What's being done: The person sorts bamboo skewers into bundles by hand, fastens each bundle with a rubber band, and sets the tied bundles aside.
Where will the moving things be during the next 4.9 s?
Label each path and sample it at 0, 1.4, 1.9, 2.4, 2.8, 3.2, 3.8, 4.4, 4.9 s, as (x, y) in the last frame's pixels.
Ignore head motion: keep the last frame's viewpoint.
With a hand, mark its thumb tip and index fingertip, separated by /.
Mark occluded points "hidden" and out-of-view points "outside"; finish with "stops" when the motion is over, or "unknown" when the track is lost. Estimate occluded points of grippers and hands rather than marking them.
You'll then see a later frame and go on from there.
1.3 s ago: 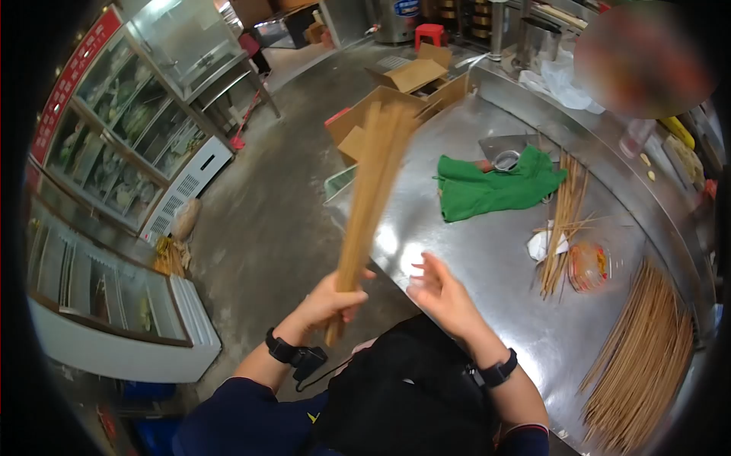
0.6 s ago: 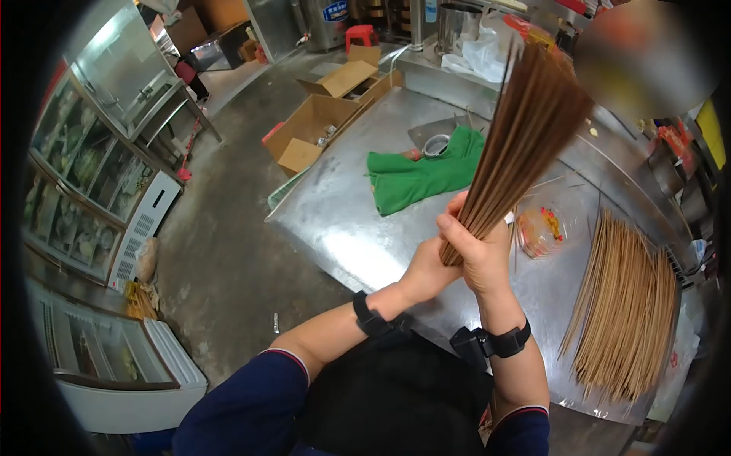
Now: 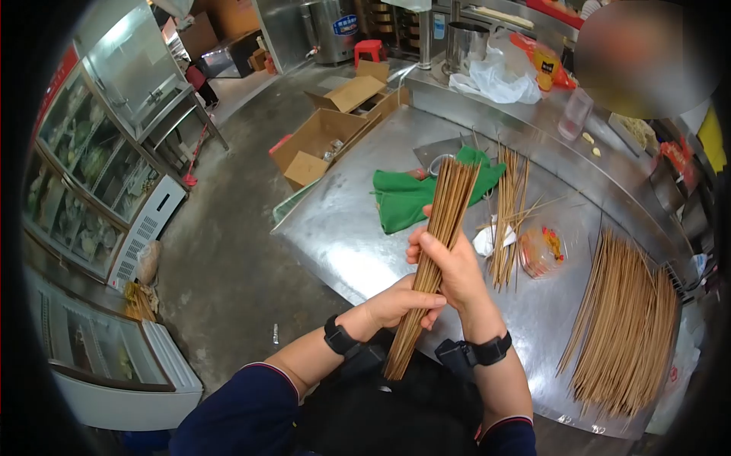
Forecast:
bundle of bamboo skewers: (432, 264) (390, 261) (390, 266) (413, 263) (414, 264) (422, 264) (421, 265) (419, 268) (409, 268)
left hand: (442, 295)/(444, 298) (399, 277)/(413, 267) (393, 279)/(415, 261) (411, 292)/(435, 271) (401, 294)/(429, 281) (408, 296)/(436, 281) (407, 300)/(432, 277) (411, 300)/(446, 290) (405, 300)/(437, 286)
right hand: (424, 232)/(426, 213) (543, 193)/(531, 185) (416, 337)/(409, 328) (413, 258)/(423, 237) (435, 248)/(428, 247) (444, 252)/(429, 245) (440, 242)/(429, 229) (426, 242)/(423, 236) (408, 229)/(423, 228)

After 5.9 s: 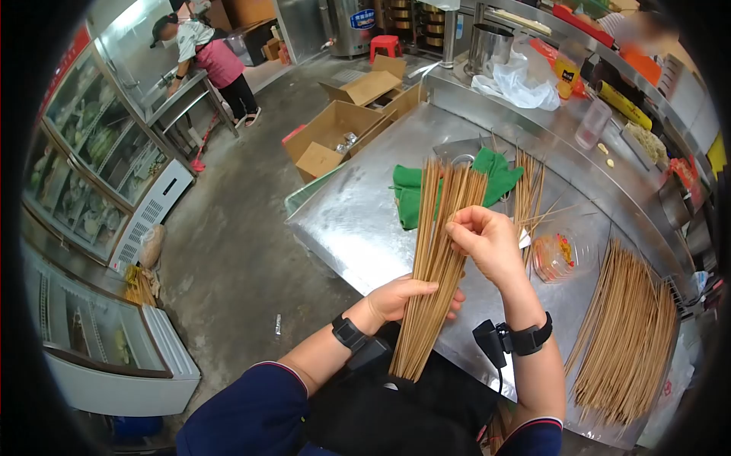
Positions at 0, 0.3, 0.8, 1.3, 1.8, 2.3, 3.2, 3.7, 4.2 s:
bundle of bamboo skewers: (436, 268) (431, 265) (422, 273) (432, 196) (404, 169) (374, 176) (338, 171) (346, 163) (349, 160)
single bamboo skewer: (453, 217) (482, 201) hidden hidden hidden hidden hidden hidden hidden
left hand: (435, 284)/(459, 277) (430, 270)/(457, 270) (411, 244)/(444, 255) (464, 246)/(468, 231) (474, 244)/(469, 232) (471, 242)/(461, 231) (424, 216)/(418, 218) (421, 224)/(415, 225) (422, 224)/(417, 227)
right hand: (453, 223)/(455, 225) (471, 209)/(468, 212) (470, 300)/(459, 291) (413, 325)/(425, 291) (433, 289)/(442, 271) (426, 282)/(442, 258) (577, 246)/(576, 236) (542, 253)/(541, 250) (539, 256)/(542, 257)

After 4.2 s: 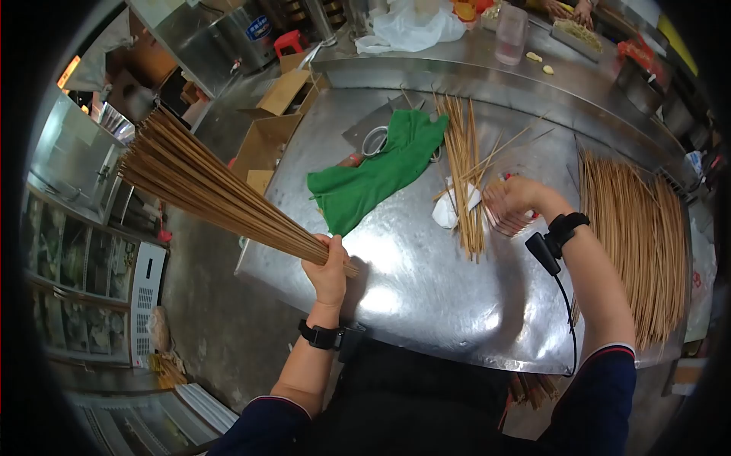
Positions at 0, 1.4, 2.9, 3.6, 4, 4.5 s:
bundle of bamboo skewers: (234, 209) (305, 192) (324, 252) (323, 253) (349, 252) (339, 260)
red rubber band: hidden (394, 341) (399, 329) (394, 324) (408, 354) hidden
left hand: (337, 235)/(332, 241) (384, 284)/(384, 287) (388, 272)/(392, 280) (383, 281)/(388, 274) (390, 296)/(404, 294) (371, 262)/(372, 270)
right hand: (497, 207)/(502, 206) (389, 361)/(405, 355) (404, 341)/(382, 295) (431, 315)/(434, 303) (395, 362)/(396, 342) (386, 333)/(399, 298)

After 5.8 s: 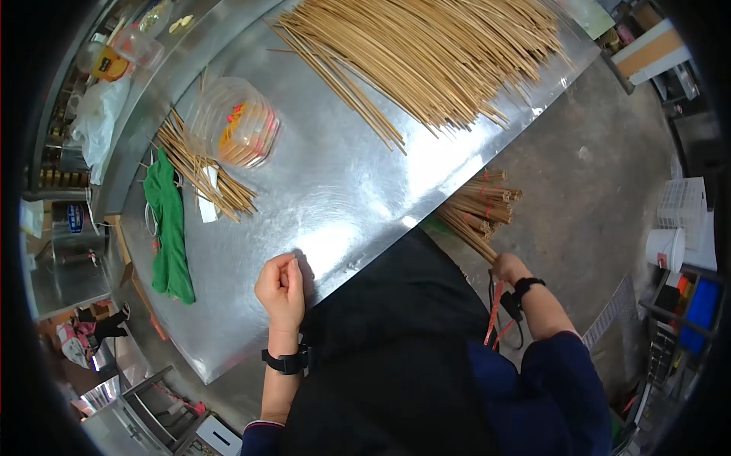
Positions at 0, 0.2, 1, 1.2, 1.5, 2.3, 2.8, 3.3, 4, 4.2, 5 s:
bundle of bamboo skewers: (466, 233) (458, 217) (468, 229) (468, 229) (468, 229) (468, 229) (468, 229) hidden hidden hidden hidden
bundle of bamboo skewers: hidden hidden hidden hidden hidden (384, 25) outside (177, 98) (197, 405) (192, 417) (116, 281)
left hand: (293, 259)/(292, 258) (294, 255)/(294, 255) (292, 262)/(290, 259) (291, 263)/(288, 261) (291, 259)/(289, 256) (281, 265)/(277, 263) (279, 264)/(276, 263) (245, 272)/(250, 250) (241, 416)/(219, 425) (238, 437)/(218, 447) (214, 358)/(199, 307)
right hand: (494, 265)/(498, 263) (473, 232)/(476, 228) (500, 28)/(499, 18) (489, 13)/(488, 0) (433, 16)/(442, 11) (416, 60)/(428, 42) (440, 15)/(441, 20) (244, 197)/(245, 192) (250, 349)/(251, 346) (257, 358)/(257, 355) (106, 333)/(102, 293)

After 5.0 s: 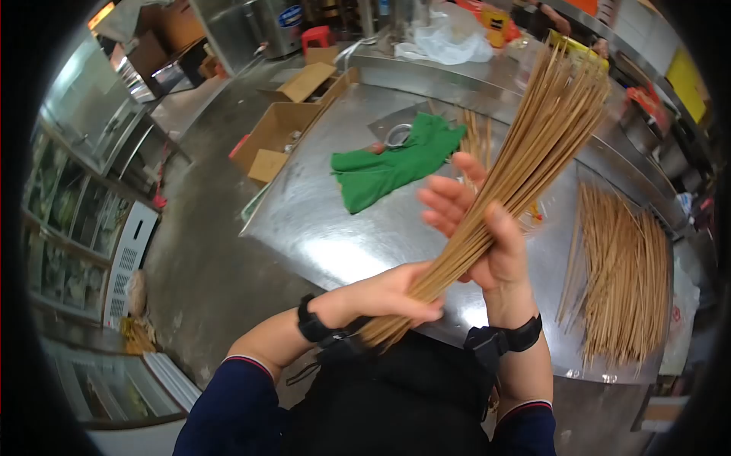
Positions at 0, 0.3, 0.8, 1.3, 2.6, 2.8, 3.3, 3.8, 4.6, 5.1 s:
bundle of bamboo skewers: (503, 199) (571, 189) (506, 221) (427, 251) (458, 254) (462, 260) (460, 263) (450, 262) (449, 258) (446, 256)
left hand: (440, 311)/(462, 272) (505, 289)/(508, 257) (472, 299)/(468, 293) (433, 289)/(442, 288) (440, 281)/(469, 282) (446, 285)/(471, 287) (430, 273)/(463, 284) (413, 267)/(444, 276) (435, 280)/(454, 281) (433, 279)/(456, 281)
right hand: (483, 206)/(462, 162) (504, 233)/(510, 187) (496, 203)/(496, 181) (432, 225)/(438, 197) (483, 231)/(478, 214) (465, 229)/(474, 208) (484, 234)/(477, 212) (467, 241)/(469, 220) (456, 239)/(460, 217) (454, 235)/(456, 219)

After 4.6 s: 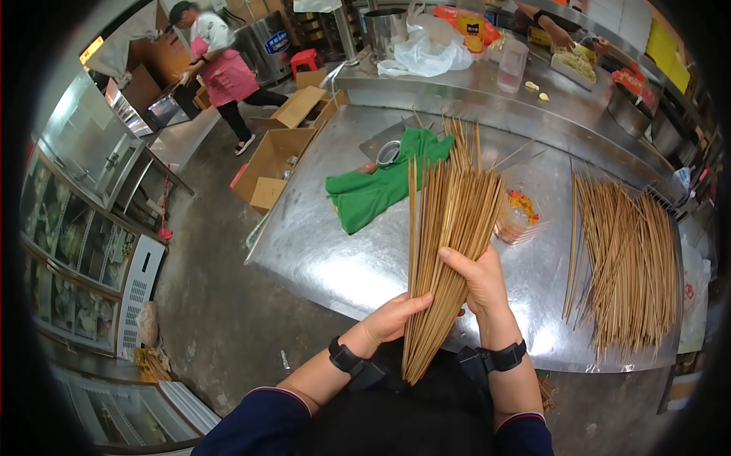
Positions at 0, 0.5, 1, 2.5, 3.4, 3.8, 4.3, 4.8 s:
bundle of bamboo skewers: (443, 268) (439, 266) (434, 265) (429, 267) stops
left hand: (431, 291)/(452, 290) (429, 290)/(453, 289) (428, 295)/(444, 285) (430, 298)/(437, 281) (427, 300)/(433, 279) (424, 300)/(431, 278) (429, 305)/(436, 276) (427, 303)/(431, 281)
right hand: (446, 249)/(449, 227) (443, 246)/(446, 229) (451, 253)/(453, 237) (448, 256)/(441, 239) (450, 261)/(449, 249) (456, 260)/(446, 255) (445, 269)/(445, 263) (440, 269)/(441, 260)

